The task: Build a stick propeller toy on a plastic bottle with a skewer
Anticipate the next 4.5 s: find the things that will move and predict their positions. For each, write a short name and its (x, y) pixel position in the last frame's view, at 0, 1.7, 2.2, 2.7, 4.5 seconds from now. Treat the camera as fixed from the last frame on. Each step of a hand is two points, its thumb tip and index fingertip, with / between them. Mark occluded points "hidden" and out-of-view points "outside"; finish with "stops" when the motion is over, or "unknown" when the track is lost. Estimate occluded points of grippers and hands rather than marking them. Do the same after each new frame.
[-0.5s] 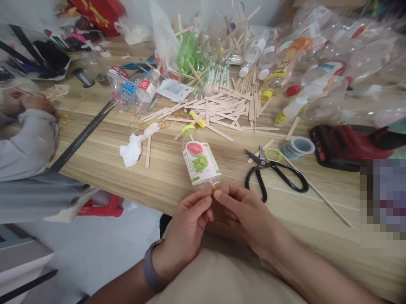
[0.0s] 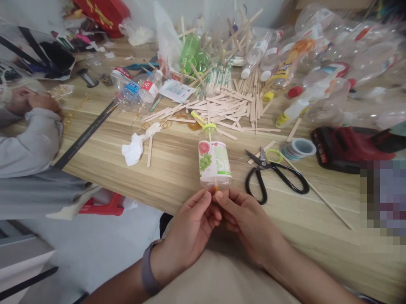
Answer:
clear bottle with fruit label, green cap and skewer: (214, 160) (219, 157) (220, 157) (222, 158) (160, 137)
black scissors: (270, 173) (270, 173) (270, 173) (270, 173) (261, 170)
left hand: (216, 191)/(220, 190) (219, 213)/(220, 216) unknown
right hand: (213, 191)/(220, 208) (228, 184)/(230, 201) (232, 186)/(232, 200) (233, 188)/(231, 202) (267, 156)/(258, 162)

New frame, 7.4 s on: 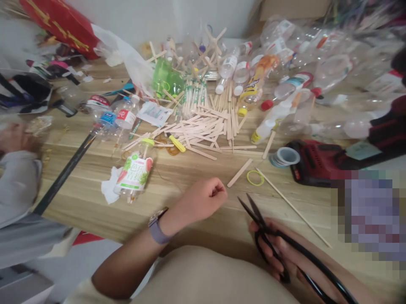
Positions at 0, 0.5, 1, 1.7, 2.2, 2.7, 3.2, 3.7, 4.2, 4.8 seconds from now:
black scissors: (279, 242) (267, 232) (260, 223) (249, 232) stops
yellow-green plastic ring: (255, 177) (255, 177) (255, 177) (255, 177) (253, 191) (228, 187) (228, 190) (227, 189) (226, 187) (232, 194)
thin dark string: (224, 191) (225, 191) (174, 183) (167, 181) (229, 190) hidden hidden hidden hidden hidden
left hand: (223, 193)/(224, 198) (224, 192)/(220, 206) (223, 193)/(223, 204) (224, 183)/(225, 191) (228, 189)/(227, 199) (226, 185)/(227, 196) (233, 187)/(227, 200) (233, 191)/(234, 199) (235, 192)/(228, 202) (236, 199)/(231, 209)
right hand: (274, 232)/(250, 229) (249, 215)/(241, 224) (242, 204)/(236, 217) (263, 204)/(255, 199) (256, 197)/(254, 203) (235, 195)/(227, 195) (234, 196)/(228, 203) (232, 194)/(229, 205) (231, 194)/(228, 194) (239, 198)/(237, 205)

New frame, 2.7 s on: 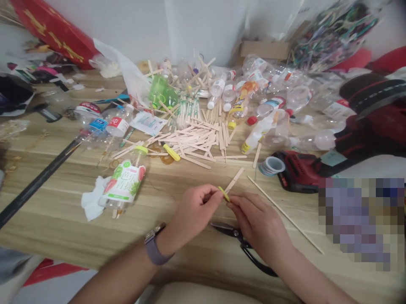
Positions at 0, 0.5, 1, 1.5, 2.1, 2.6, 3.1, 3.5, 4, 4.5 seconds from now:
yellow-green plastic ring: (225, 194) (225, 197) (224, 196) (223, 195) (229, 202) (234, 211) (236, 220) (238, 225) stops
left hand: (223, 192)/(224, 204) (230, 193)/(224, 208) (230, 198)/(231, 207) (232, 198)/(226, 211) (233, 207)/(228, 218) (233, 214)/(232, 214) (233, 216)/(226, 223) (239, 221)/(235, 228) (240, 228)/(241, 232) (233, 219)/(231, 224)
right hand: (232, 202)/(224, 203) (230, 204)/(225, 212) (228, 202)/(226, 214) (228, 202)/(225, 203) (236, 205)/(235, 212) (242, 199)/(238, 204) (239, 204)/(235, 208) (234, 207)/(234, 211) (234, 208)/(233, 214) (236, 201)/(231, 200)

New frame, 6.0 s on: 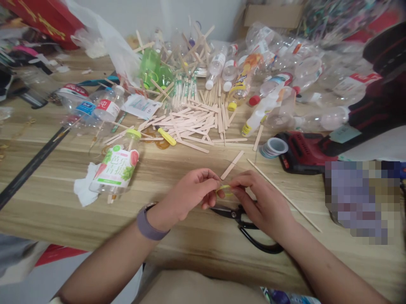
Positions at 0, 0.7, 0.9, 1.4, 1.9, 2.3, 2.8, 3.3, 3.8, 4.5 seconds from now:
yellow-green plastic ring: (225, 192) (227, 200) (227, 196) (224, 189) (218, 179) (223, 184) (233, 197) (230, 195) (222, 179) (224, 189)
thin dark string: (223, 182) (226, 187) (227, 189) (230, 193) (225, 180) (226, 181) hidden hidden hidden hidden
left hand: (222, 183)/(220, 187) (227, 194)/(222, 190) (226, 189)/(230, 192) (231, 180)/(226, 197) (221, 170)/(218, 185) (225, 183)/(220, 195) (233, 196)/(235, 197) (227, 191)/(223, 200) (227, 178)/(221, 186) (213, 186)/(221, 191)
right hand: (236, 186)/(230, 189) (237, 190)/(231, 194) (237, 187)/(231, 190) (235, 184)/(234, 187) (228, 184)/(225, 184) (239, 185)/(231, 188) (230, 176)/(233, 189) (230, 176)/(229, 184) (225, 190)/(222, 187) (234, 191)/(227, 194)

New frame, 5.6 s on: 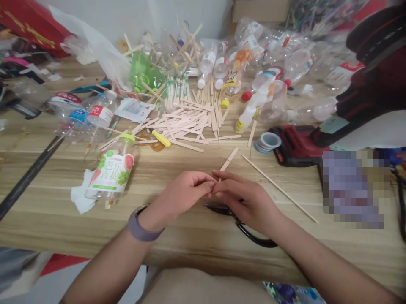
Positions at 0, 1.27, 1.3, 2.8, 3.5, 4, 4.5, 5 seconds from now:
left hand: (216, 183)/(216, 194) (224, 192)/(226, 196) (225, 193)/(227, 197) (215, 185)/(220, 188) (219, 181)/(217, 186) (218, 181)/(216, 187) (219, 183)/(216, 189) (215, 182)/(214, 187)
right hand: (221, 192)/(212, 197) (223, 184)/(218, 189) (223, 184)/(218, 189) (227, 188)/(226, 197) (225, 186)/(223, 187) (224, 186)/(227, 192) (222, 186)/(223, 190) (235, 175)/(239, 180)

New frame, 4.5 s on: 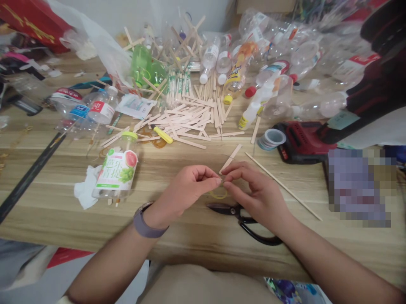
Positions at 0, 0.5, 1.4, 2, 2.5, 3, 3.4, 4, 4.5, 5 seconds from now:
yellow-green plastic ring: (219, 191) (224, 186) (220, 183) (225, 181) (222, 192) (222, 190) (222, 193) (220, 181) stops
thin dark string: (222, 178) (223, 175) (224, 175) (227, 171) (229, 180) (229, 183) (220, 180) (210, 177) stops
left hand: (222, 180)/(219, 186) (218, 178)/(217, 184) (211, 179)/(217, 184) (211, 179)/(219, 180) (218, 182)/(227, 187) (222, 180)/(225, 183) (226, 183)/(223, 184) (216, 179)/(216, 183) stops
right hand: (226, 183)/(226, 187) (239, 171)/(243, 177) (237, 175)/(245, 184) (239, 166)/(242, 177) (229, 173)/(229, 179) (224, 177)/(224, 180) (223, 180)/(222, 184) (223, 181)/(225, 181) (224, 182)/(221, 184) (223, 181)/(220, 182)

